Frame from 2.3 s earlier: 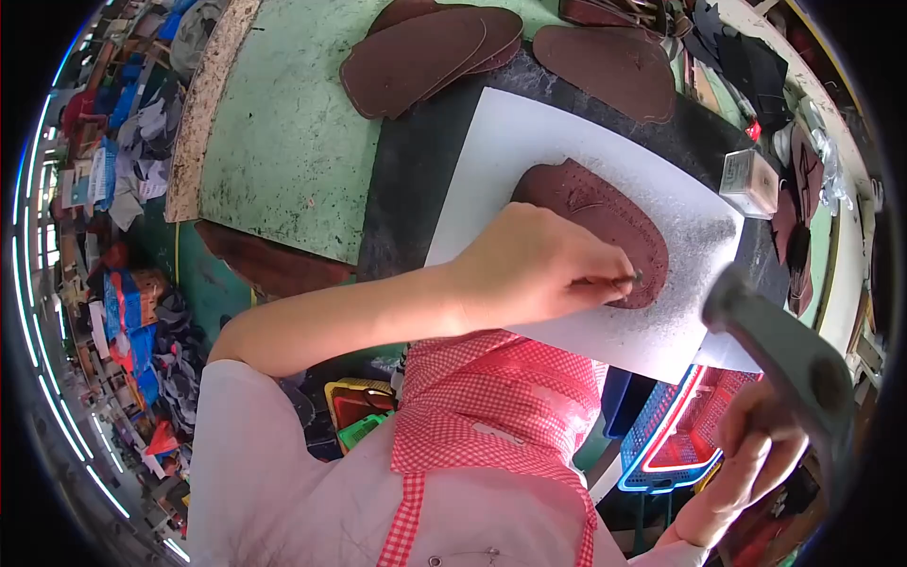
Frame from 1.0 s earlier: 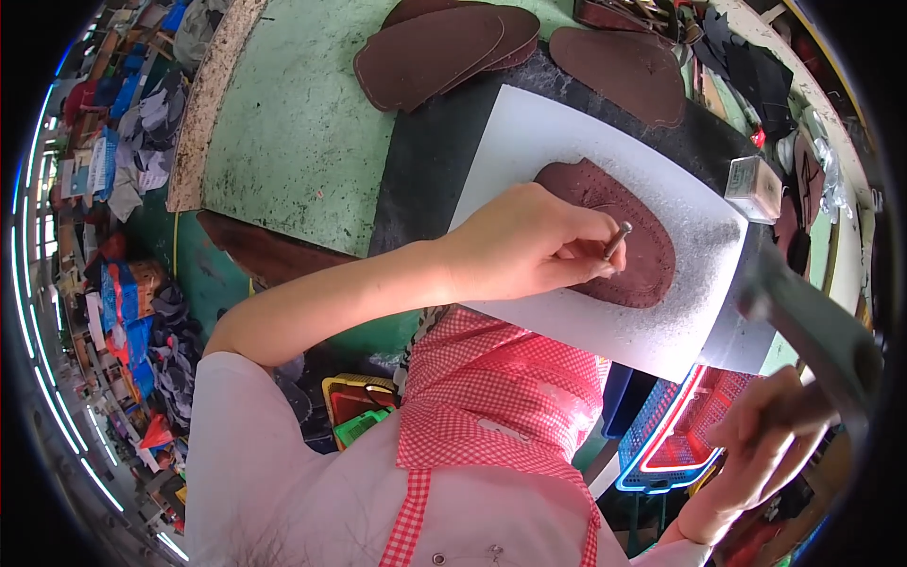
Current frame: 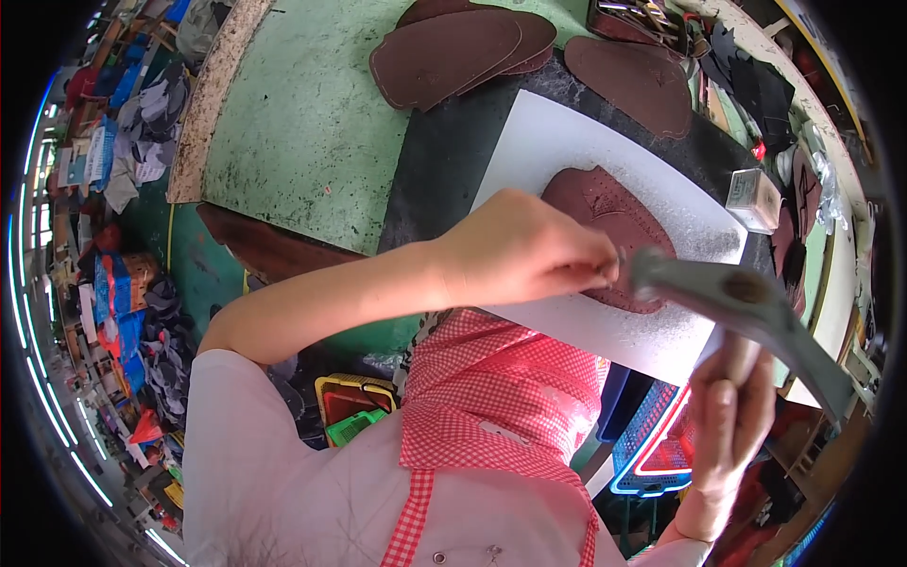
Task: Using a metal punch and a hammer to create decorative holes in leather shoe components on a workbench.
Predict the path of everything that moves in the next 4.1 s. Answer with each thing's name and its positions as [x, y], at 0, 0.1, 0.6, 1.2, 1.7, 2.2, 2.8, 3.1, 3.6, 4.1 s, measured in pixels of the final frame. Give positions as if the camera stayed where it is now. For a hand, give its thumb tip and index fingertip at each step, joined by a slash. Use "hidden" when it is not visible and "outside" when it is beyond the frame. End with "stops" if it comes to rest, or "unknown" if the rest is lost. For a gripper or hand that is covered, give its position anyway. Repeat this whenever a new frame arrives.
steel cobbler's hammer: [743, 306] [813, 327] [838, 355] [739, 292] [783, 291] [696, 304] [711, 252] [634, 95] [702, 199] [761, 331]
thin metal punch: [615, 264] [609, 240] [611, 240] [600, 234] [581, 226] [552, 152] [578, 89] [438, 30] [480, 45] [783, 124]
brown leather shoe piece: [616, 231] [616, 231] [616, 231] [616, 231] [616, 231] [601, 243] [572, 164] [479, 51] [480, 42] [480, 42]
brown leather shoe piece: [635, 82] [635, 82] [635, 82] [635, 82] [635, 82] [635, 82] [635, 82] [630, 70] [648, 175] [654, 194]
left hand: [585, 277]/[593, 265] [593, 272]/[600, 259] [586, 266]/[592, 256] [568, 262]/[579, 248] [563, 255]/[565, 243] [563, 176]/[576, 170] [588, 126]/[592, 117] [448, 40]/[452, 36] [499, 62]/[506, 55] [782, 148]/[784, 144]
right hand: [720, 377]/[717, 338] [757, 427]/[736, 399] [728, 447]/[723, 442] [718, 371]/[739, 290] [728, 392]/[709, 353] [689, 356]/[688, 323] [695, 295]/[698, 297] [677, 139]/[686, 108] [733, 211]/[728, 191] [744, 361]/[732, 372]

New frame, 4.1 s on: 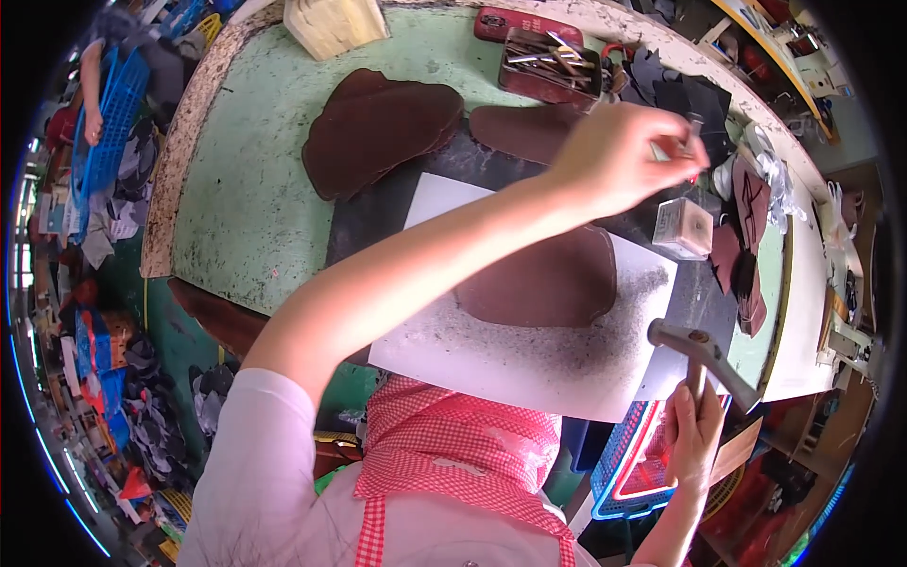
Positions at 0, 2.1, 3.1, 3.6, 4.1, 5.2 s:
steel cobbler's hammer: [700, 352] [712, 326] [809, 346] [681, 317] [777, 314] [769, 297]
thin metal punch: [693, 145] [594, 277] [592, 292] [583, 287] [574, 282] [553, 276]
left hand: [693, 171]/[696, 165] [583, 307]/[589, 295] [580, 315]/[584, 305] [560, 312]/[564, 302] [561, 310]/[563, 299] [537, 306]/[540, 296]
right hand: [684, 384]/[675, 397] [692, 378]/[689, 348] [705, 454]/[710, 450] [688, 378]/[678, 363] [736, 397]/[711, 379] [713, 383]/[696, 377]

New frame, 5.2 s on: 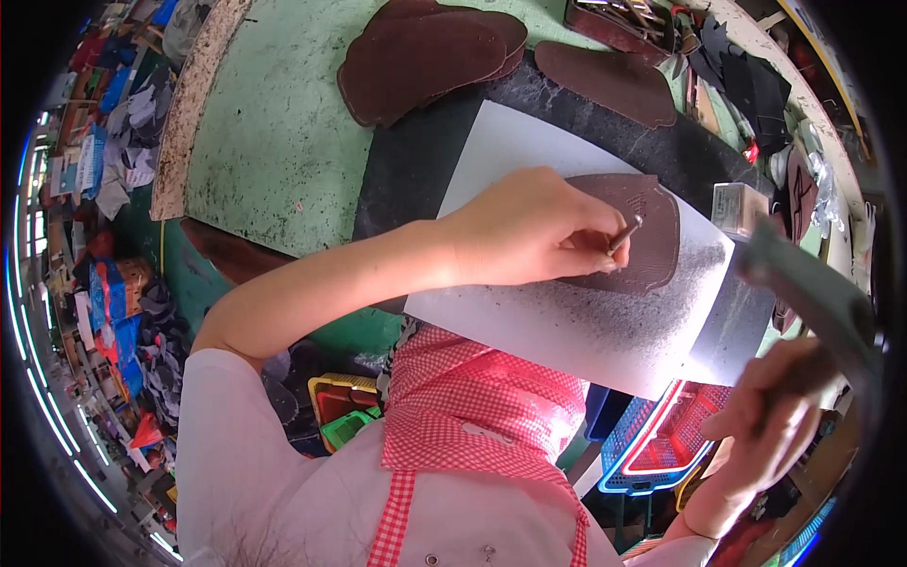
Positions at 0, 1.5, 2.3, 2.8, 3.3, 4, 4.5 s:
steel cobbler's hammer: [829, 305] [848, 312] [839, 309] [697, 267] [703, 270] [703, 356] [693, 361]
thin metal punch: [624, 235] [612, 239] [598, 240] [577, 260] [580, 216] [775, 197] [787, 220]
left hand: [603, 265]/[607, 254] [586, 268]/[592, 251] [570, 265]/[578, 254] [553, 259]/[559, 246] [553, 248]/[559, 233] [764, 204]/[762, 193] [774, 226]/[772, 216]
right hand: [771, 379]/[751, 369] [813, 415]/[762, 407] [708, 452]/[694, 460] [673, 350]/[668, 319] [697, 343]/[690, 292] [685, 399]/[688, 363] [671, 402]/[680, 370]

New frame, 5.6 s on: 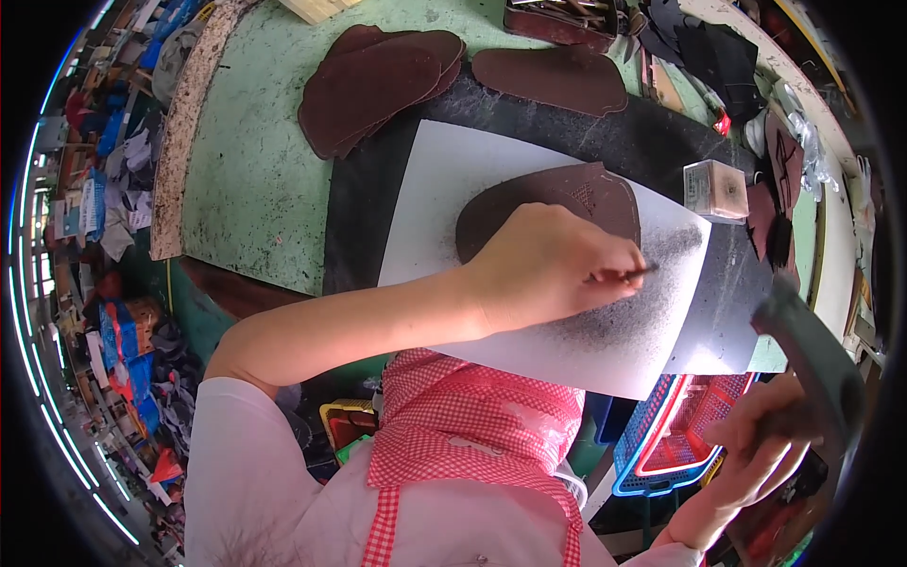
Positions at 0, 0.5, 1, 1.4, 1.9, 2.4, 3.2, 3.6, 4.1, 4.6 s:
steel cobbler's hammer: [822, 369] [776, 349] [737, 300] [745, 301] [813, 317] [787, 333] [834, 327] [828, 337] [769, 341] [687, 291]
thin metal punch: [635, 274] [628, 285] [607, 251] [600, 248] [595, 242] [592, 268] [569, 235] [581, 258] [575, 268] [553, 281]
left hand: [620, 287]/[622, 279] [607, 292]/[605, 277] [589, 280]/[593, 266] [580, 277]/[587, 264] [583, 277]/[591, 267] [571, 288]/[579, 272] [557, 269]/[563, 263] [557, 286]/[562, 273] [543, 286]/[552, 273] [531, 284]/[536, 271]
right hand: [737, 469]/[716, 445] [726, 396]/[725, 375] [724, 368]/[715, 337] [715, 366]/[715, 317] [747, 440]/[753, 440] [662, 420]/[682, 386] [743, 459]/[743, 449] [742, 459]/[736, 450] [728, 420]/[704, 375] [661, 372]/[666, 322]

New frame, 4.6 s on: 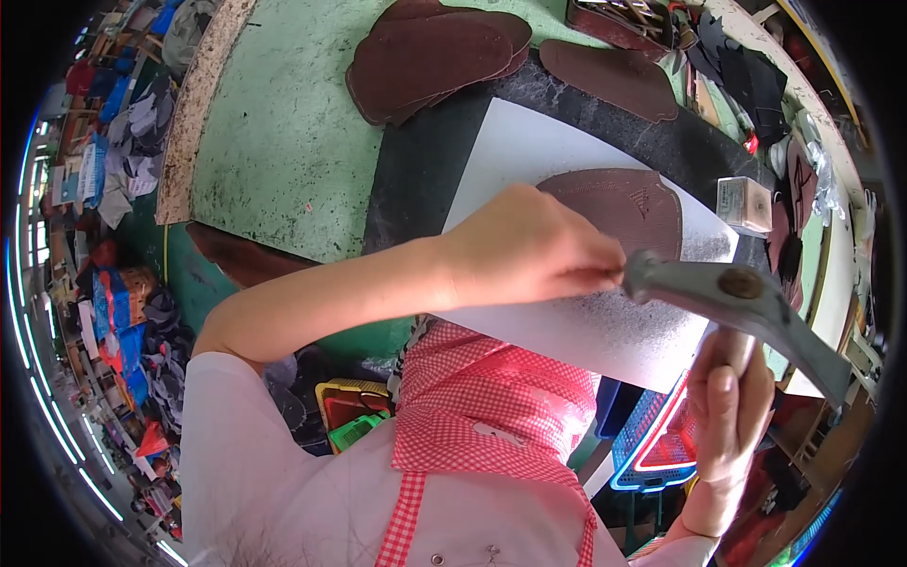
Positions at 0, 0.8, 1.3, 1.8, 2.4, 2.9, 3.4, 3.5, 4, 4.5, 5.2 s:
steel cobbler's hammer: [737, 301] [864, 343] [846, 315] [846, 316] [774, 295] [833, 306] [844, 310] [728, 286] [765, 305] [686, 215] [727, 208]
thin metal punch: [616, 275] [615, 236] [618, 233] [610, 233] [602, 227] [597, 229] [597, 236] [583, 262] [583, 247] [562, 147] [638, 219]
left hand: [595, 276]/[601, 262] [595, 266]/[600, 257] [595, 270]/[604, 255] [587, 261]/[590, 249] [574, 260]/[579, 248] [579, 259]/[582, 247] [567, 264]/[572, 252] [550, 264]/[557, 247] [546, 262]/[561, 250] [567, 182]/[570, 176] [638, 256]/[642, 250]
right hand: [709, 373]/[713, 327] [831, 426]/[795, 430] [793, 427]/[751, 404] [808, 413]/[752, 390] [755, 371]/[727, 370] [795, 409]/[757, 358] [742, 463]/[724, 429] [684, 366]/[705, 324] [687, 385]/[704, 347] [665, 262]/[704, 242] [707, 242]/[727, 226]

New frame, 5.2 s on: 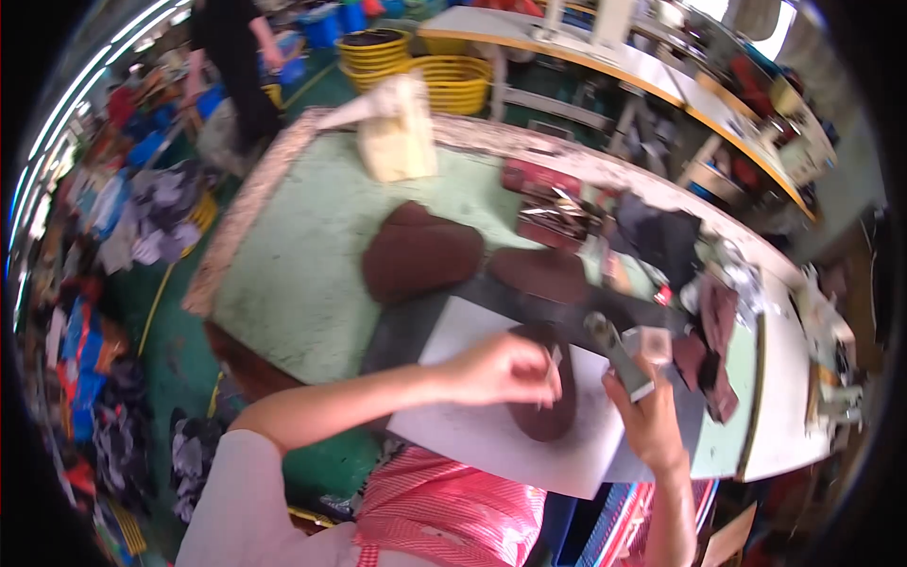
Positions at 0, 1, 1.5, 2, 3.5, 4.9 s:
steel cobbler's hammer: [621, 357] [641, 461] [596, 512] [630, 483] [666, 463] [576, 525]
thin metal punch: [550, 374] [520, 324] [586, 394] [583, 400] [583, 405] [577, 409]
brown leather shoe piece: [541, 386] [544, 384] [545, 366] stops
left hand: [549, 397]/[554, 394] [526, 344]/[533, 337] [579, 417]/[591, 408] [576, 419]/[583, 412] [573, 424]/[578, 419] [568, 427]/[577, 419]
right hand: [606, 383]/[622, 369] [625, 482]/[630, 477] [597, 538]/[602, 521] [616, 507]/[615, 495] [647, 495]/[653, 470] [581, 537]/[591, 519]

